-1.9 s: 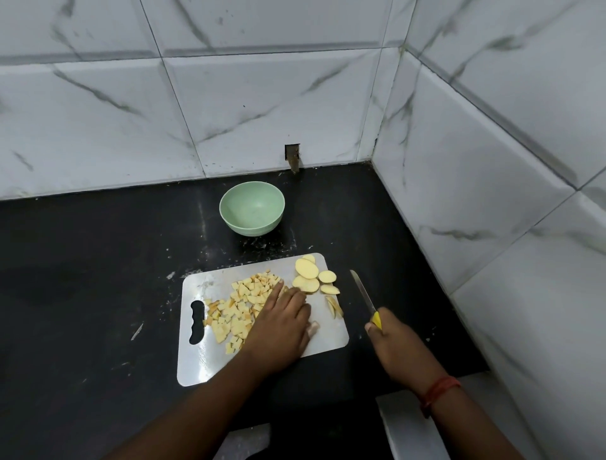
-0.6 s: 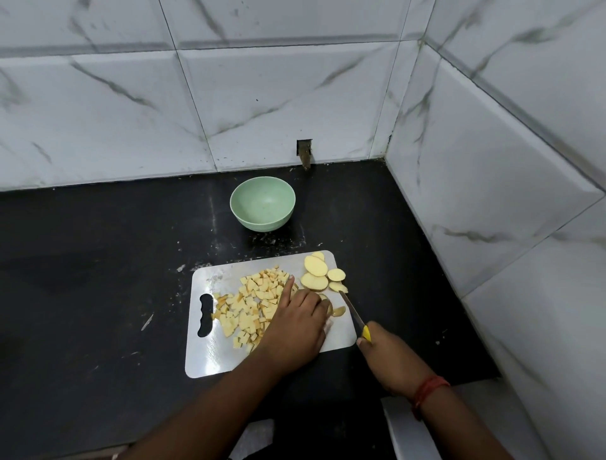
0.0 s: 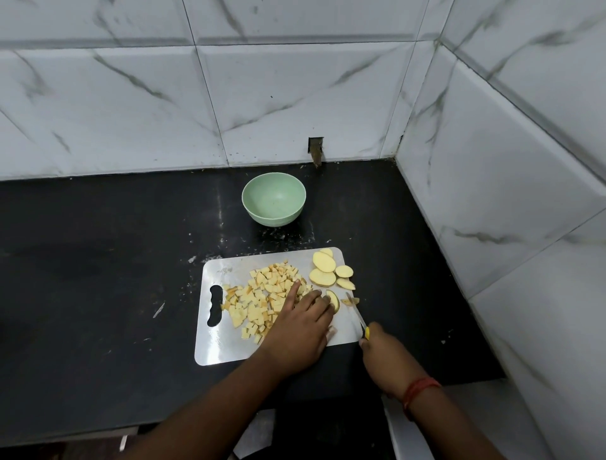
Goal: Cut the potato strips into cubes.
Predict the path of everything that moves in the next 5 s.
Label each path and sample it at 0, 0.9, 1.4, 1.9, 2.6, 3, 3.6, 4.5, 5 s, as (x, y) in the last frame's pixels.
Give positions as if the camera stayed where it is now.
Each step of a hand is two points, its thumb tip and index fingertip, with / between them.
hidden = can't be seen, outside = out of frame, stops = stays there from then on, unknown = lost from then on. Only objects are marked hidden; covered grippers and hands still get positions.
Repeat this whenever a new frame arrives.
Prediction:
yellow-handled knife: (363, 323) (349, 317) (348, 318) (349, 321) (364, 335) (358, 334) (363, 341) (354, 339) (346, 333)
right hand: (362, 337)/(366, 341) (351, 331)/(352, 330) (351, 335)/(351, 332) (355, 344)/(355, 339) (368, 355)/(371, 347) (359, 350)/(365, 336) (364, 361)/(367, 356) (356, 358)/(359, 354) (349, 353)/(352, 353)

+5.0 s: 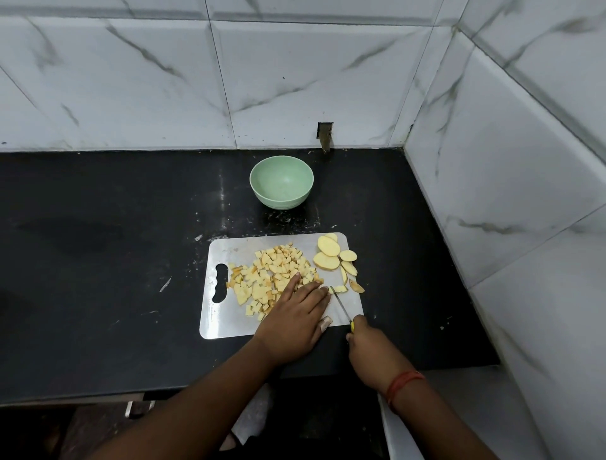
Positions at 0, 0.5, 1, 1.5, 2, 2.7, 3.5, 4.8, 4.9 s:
yellow-handled knife: (347, 315) (352, 324) (362, 311) (346, 295) (345, 295) (355, 295) (381, 296) (370, 311) (371, 310)
bunch of pale potato strips: (330, 290) (331, 289) (313, 295) (313, 295) (313, 295) (313, 295) hidden hidden hidden
left hand: (328, 318)/(326, 293) (327, 313)/(324, 293) (297, 252)/(299, 253) (287, 330)/(283, 290) (285, 319)/(278, 284) (288, 314)/(282, 281) (336, 312)/(334, 290) (343, 319)/(342, 293) (339, 317)/(342, 292)
right hand: (349, 334)/(353, 334) (353, 344)/(356, 343) (358, 329)/(368, 338) (342, 311)/(351, 321) (341, 311)/(347, 321) (351, 310)/(355, 318) (374, 310)/(378, 322) (370, 326)/(376, 329) (371, 326)/(378, 330)

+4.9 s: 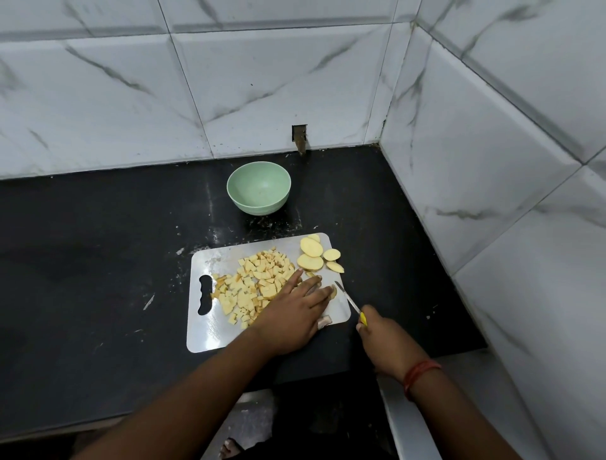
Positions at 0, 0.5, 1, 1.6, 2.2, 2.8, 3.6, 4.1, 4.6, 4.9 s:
yellow-handled knife: (356, 307) (352, 309) (344, 306) (344, 304) (342, 303) (348, 314) (365, 306) (355, 303) (350, 305) (351, 309)
right hand: (358, 323)/(365, 326) (354, 325)/(359, 328) (343, 320)/(347, 326) (344, 317)/(348, 323) (345, 321)/(348, 324) (350, 333)/(354, 335) (364, 323)/(370, 329) (358, 319)/(363, 321) (353, 322)/(356, 325) (354, 327)/(357, 327)

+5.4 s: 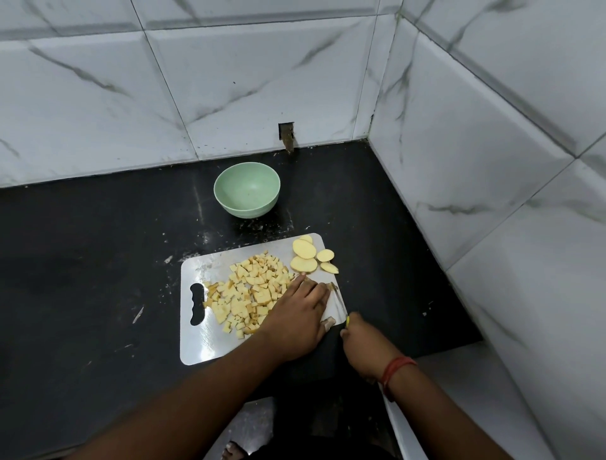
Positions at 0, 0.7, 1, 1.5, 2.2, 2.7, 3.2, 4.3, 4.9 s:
yellow-handled knife: (344, 309) (349, 311) (344, 310) (341, 310) (347, 311) (341, 312) (338, 311) (366, 294) (349, 293)
left hand: (332, 319)/(324, 286) (329, 317)/(323, 287) (326, 317)/(319, 289) (328, 319)/(321, 289) (325, 317)/(319, 291) (325, 320)/(317, 291) (328, 320)/(317, 289) (331, 312)/(315, 304) (297, 274)/(305, 265)
right hand: (346, 329)/(351, 319) (349, 329)/(353, 331) (344, 326)/(348, 327) (345, 330)/(348, 322) (347, 329)/(351, 326) (345, 329)/(350, 316) (344, 331)/(347, 323) (361, 311)/(364, 321) (350, 309)/(356, 313)

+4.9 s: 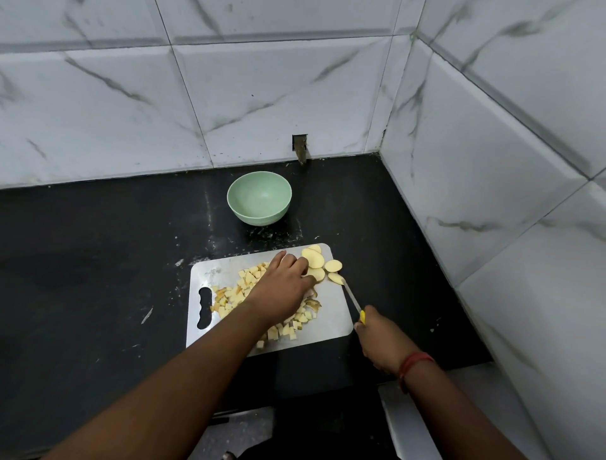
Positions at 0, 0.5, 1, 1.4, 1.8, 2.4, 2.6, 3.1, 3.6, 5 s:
yellow-handled knife: (357, 305) (358, 301) (359, 302) (367, 301) (368, 306) (358, 317) (354, 319) (360, 320) (359, 323) (352, 323)
pale potato strip: hidden hidden hidden (320, 276) (324, 282) (331, 292) (333, 294) (334, 297) (339, 299) (338, 300)
left hand: (305, 283)/(314, 274) (310, 281)/(311, 278) (311, 286)/(311, 280) (322, 285)/(324, 281) (327, 316)/(327, 300) (337, 320)/(332, 289) (334, 328)/(330, 299) (334, 323)/(332, 298) (332, 325)/(333, 295) (331, 329)/(327, 300)
right hand: (358, 321)/(363, 326) (357, 316)/(361, 323) (356, 318)/(361, 326) (360, 319)/(367, 326) (361, 324)/(368, 332) (355, 334)/(363, 339) (352, 336)/(359, 339) (360, 336)/(367, 340) (359, 339)/(366, 342) (353, 341)/(357, 342)

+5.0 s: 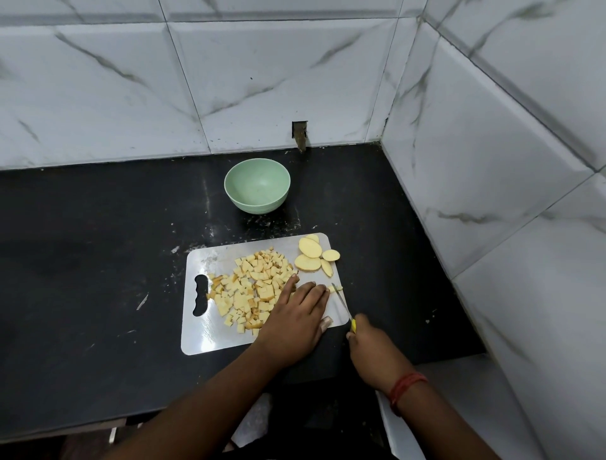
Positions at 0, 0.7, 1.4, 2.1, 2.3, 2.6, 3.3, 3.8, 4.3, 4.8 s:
yellow-handled knife: (347, 312) (345, 315) (345, 314) (344, 314) (341, 311) (345, 317) (370, 300) (363, 298) (369, 299) (363, 297)
left hand: (327, 318)/(324, 289) (328, 317)/(324, 289) (326, 318)/(321, 290) (325, 318)/(323, 293) (324, 317)/(322, 292) (325, 316)/(321, 292) (345, 316)/(344, 288) (331, 298)/(327, 276) (337, 298)/(329, 285) (325, 298)/(323, 286)
right hand: (349, 330)/(353, 332) (350, 337)/(352, 327) (348, 333)/(352, 322) (347, 332)/(352, 321) (348, 331)/(351, 318) (350, 337)/(353, 322) (364, 320)/(372, 331) (359, 319)/(368, 329) (362, 318)/(369, 328) (356, 317)/(363, 326)

